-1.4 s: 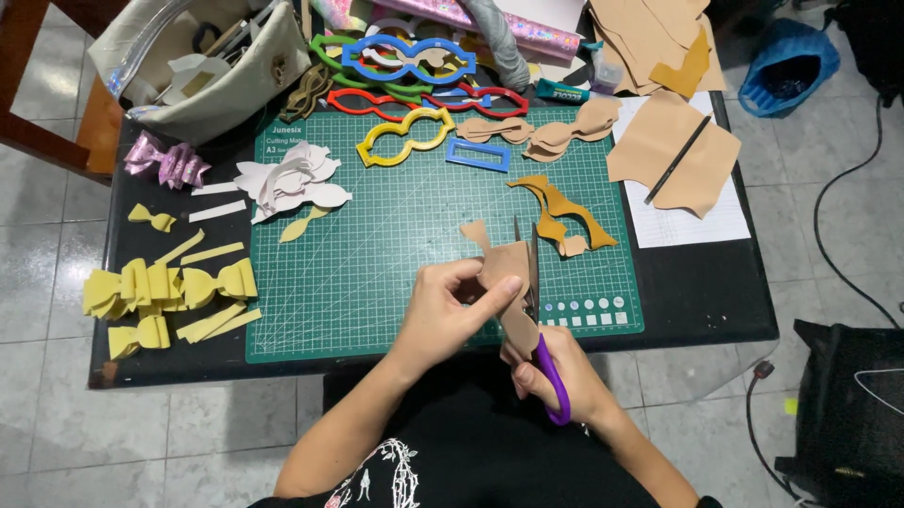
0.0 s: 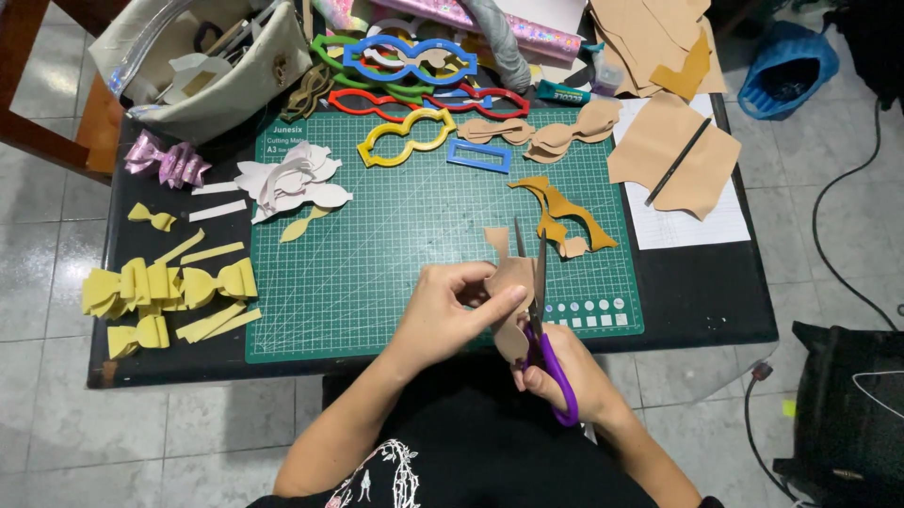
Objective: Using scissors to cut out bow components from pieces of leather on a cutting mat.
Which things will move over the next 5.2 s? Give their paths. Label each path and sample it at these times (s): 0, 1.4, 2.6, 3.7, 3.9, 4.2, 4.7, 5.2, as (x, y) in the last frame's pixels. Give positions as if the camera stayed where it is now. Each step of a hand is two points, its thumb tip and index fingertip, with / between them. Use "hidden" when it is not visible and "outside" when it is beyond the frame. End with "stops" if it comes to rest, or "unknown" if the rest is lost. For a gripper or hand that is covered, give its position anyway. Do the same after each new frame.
left hand: (521, 289)/(477, 311) (524, 294)/(501, 317) (523, 295)/(496, 321) (528, 288)/(521, 300) (528, 286)/(521, 298) (529, 285)/(524, 294) (515, 275)/(504, 289) (517, 285)/(512, 294)
right hand: (527, 372)/(522, 385) (535, 382)/(538, 372) (536, 382)/(549, 370) (518, 369)/(502, 375) (517, 363)/(503, 376) (514, 358)/(513, 389) (524, 374)/(531, 363) (532, 379)/(546, 369)

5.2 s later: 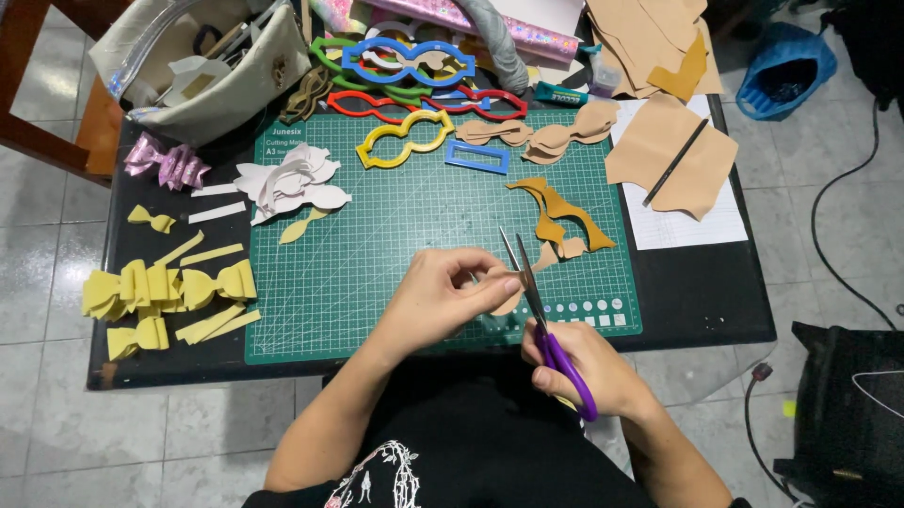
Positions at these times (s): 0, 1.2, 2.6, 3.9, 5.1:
purple-handled scissors: (544, 327) (535, 307) (554, 298) (533, 353) (521, 336)
tan leather bow piece: (506, 296) (476, 265) (492, 291) (472, 257) (485, 256)
left hand: (516, 284)/(511, 293) (526, 269)/(526, 286) (505, 334)/(494, 326) (475, 272)/(472, 281) (494, 291)/(497, 297)
right hand: (531, 377)/(545, 367) (500, 339)/(522, 347) (513, 326)/(519, 321) (527, 408)/(530, 396) (512, 388)/(518, 372)

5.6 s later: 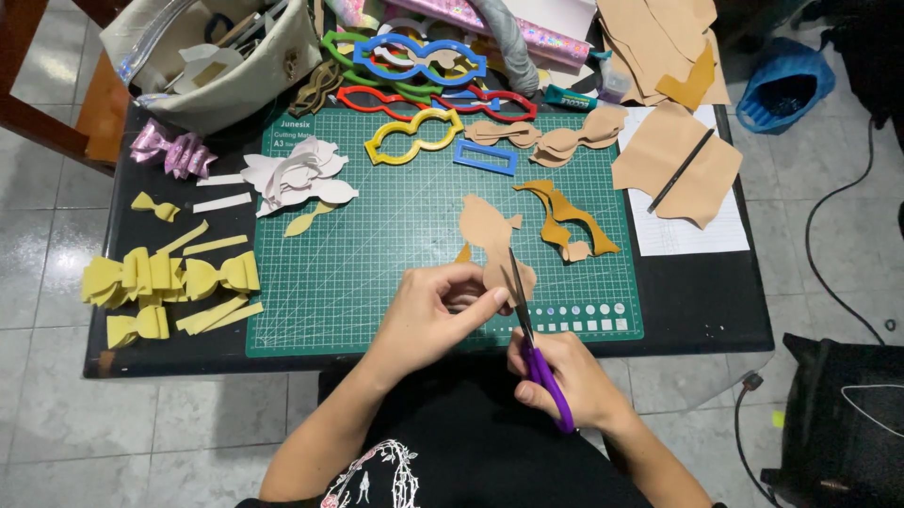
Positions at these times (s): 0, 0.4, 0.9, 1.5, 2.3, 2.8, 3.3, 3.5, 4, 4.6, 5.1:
purple-handled scissors: (528, 339) (533, 338) (531, 326) (540, 332) (531, 325) (530, 321) (532, 322) (533, 322) (533, 320) (537, 323) (536, 329)
tan leather bow piece: (497, 255) (508, 249) (513, 244) (524, 242) (502, 258) stops
left hand: (504, 294)/(510, 297) (504, 288)/(494, 260) (544, 354)/(559, 323) (522, 317)/(478, 261) (520, 285)/(500, 304) (519, 285)/(502, 307) (517, 283)/(501, 303) (517, 282)/(500, 302) (516, 280)/(491, 258) (517, 283)/(500, 235) (514, 282)/(505, 254)
right hand: (517, 391)/(529, 377) (517, 385)/(527, 377) (511, 374)/(527, 369) (515, 380)/(526, 369) (517, 378)/(511, 367) (517, 369)/(506, 366) (520, 367)/(516, 363) (517, 366)/(517, 365) (517, 366)/(515, 358) (524, 369)/(524, 364) (518, 374)/(523, 371)

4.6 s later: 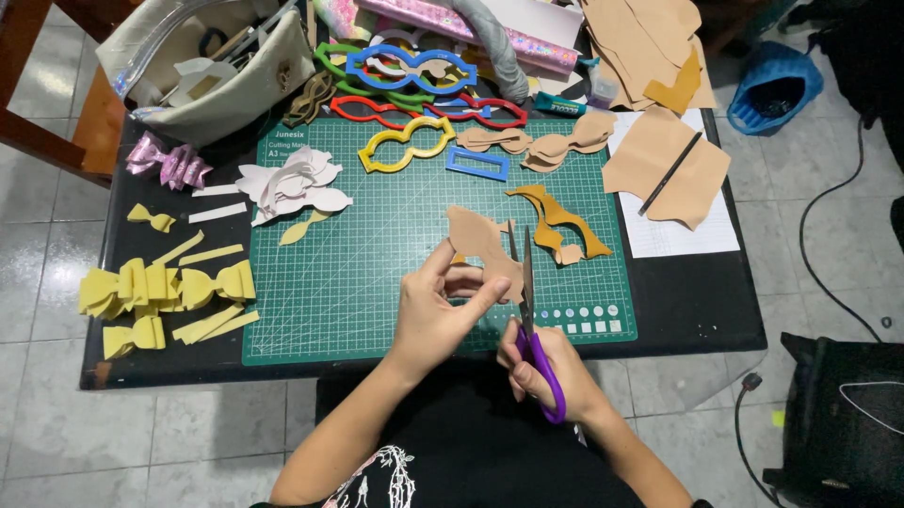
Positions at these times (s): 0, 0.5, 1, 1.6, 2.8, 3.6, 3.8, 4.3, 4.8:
purple-handled scissors: (528, 325) (528, 330) (528, 328) (533, 336) (541, 342) (546, 342) stops
tan leather bow piece: (490, 255) (491, 260) (496, 264) (499, 265) (512, 274) (521, 279) (522, 283) stops
left hand: (507, 285)/(490, 238) (504, 284)/(496, 257) (511, 292)/(482, 269) (507, 294)/(492, 223) (515, 308)/(513, 226) (517, 311)/(524, 230) (515, 313)/(527, 235) (513, 314)/(530, 243) (516, 314)/(535, 244)
right hand: (515, 370)/(517, 366) (510, 375)/(516, 373) (519, 375)/(515, 365) (523, 384)/(528, 382) (530, 391)/(538, 385) (542, 390)/(547, 381) (541, 396)/(552, 383) (533, 396)/(549, 375) (530, 398)/(555, 375)

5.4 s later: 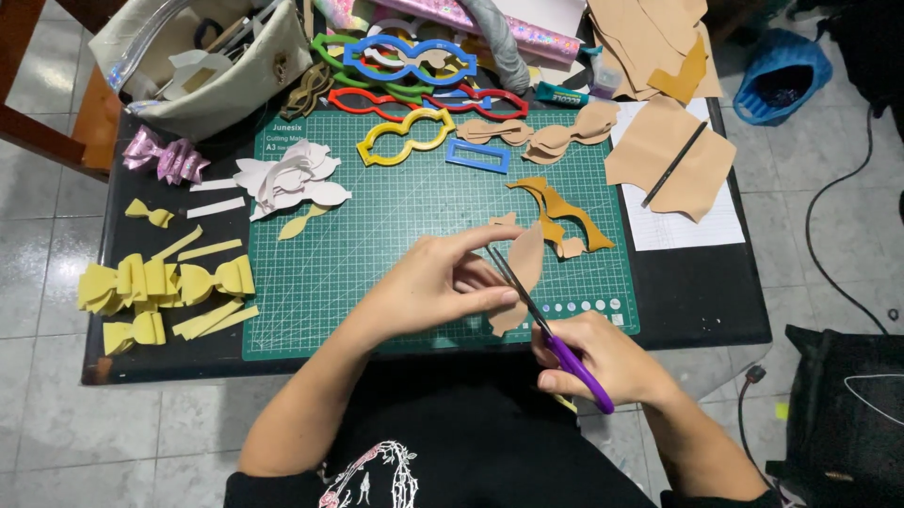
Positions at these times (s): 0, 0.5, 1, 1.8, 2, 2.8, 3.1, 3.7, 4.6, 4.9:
purple-handled scissors: (547, 332) (530, 326) (531, 326) (529, 326) (533, 324) (534, 320) (525, 313) stops
left hand: (512, 301)/(528, 233) (514, 291)/(504, 268) (512, 290)/(517, 287) (514, 281)/(517, 277) (516, 278)/(519, 280) (516, 271)/(518, 275) (515, 274)/(501, 285) (517, 276)/(489, 294) (516, 264)/(508, 273) (523, 262)/(504, 282)
right hand: (527, 384)/(557, 367) (506, 369)/(513, 366) (512, 372)/(513, 367) (508, 369)/(517, 363) (510, 366)/(513, 360) (507, 364)/(514, 355) (509, 359)/(501, 295) (510, 359)/(495, 358) (505, 347)/(498, 341) (514, 348)/(500, 338)

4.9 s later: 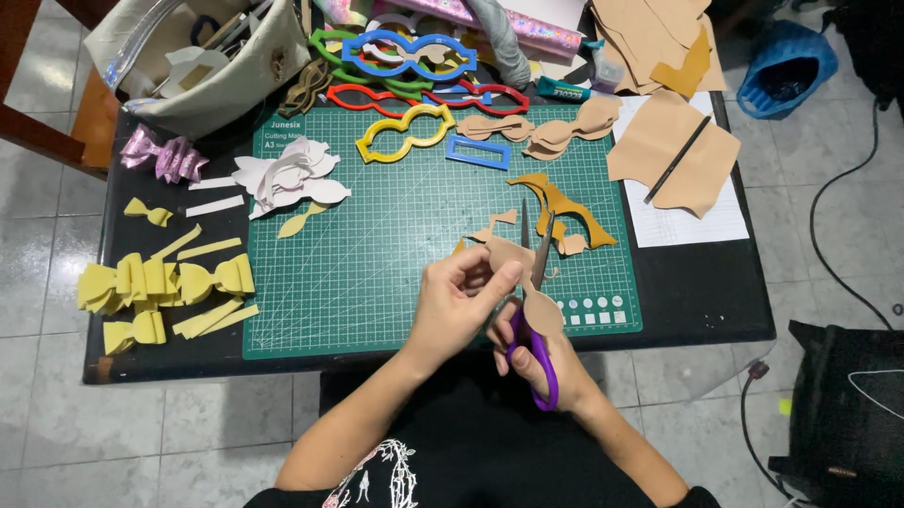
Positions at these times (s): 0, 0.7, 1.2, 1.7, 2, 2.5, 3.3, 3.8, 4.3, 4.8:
purple-handled scissors: (530, 309) (532, 314) (538, 316) (544, 324) (544, 319) (542, 320) (543, 322) (539, 320) (542, 323) (544, 328)
left hand: (523, 264)/(504, 284) (525, 255)/(503, 282) (523, 264)/(499, 288) (524, 271)/(508, 286) (528, 276)/(517, 286) (524, 278)/(514, 285) (530, 276)/(530, 277) (533, 283)/(532, 282) (531, 284)/(528, 288) (530, 287)/(528, 289)
right hand: (514, 350)/(500, 339) (511, 362)/(508, 355) (515, 356)/(515, 363) (515, 366)/(530, 372) (520, 363)/(524, 374) (518, 372)/(529, 371) (517, 378)/(518, 356) (510, 372)/(515, 353) (521, 368)/(530, 360) (522, 376)/(534, 369)

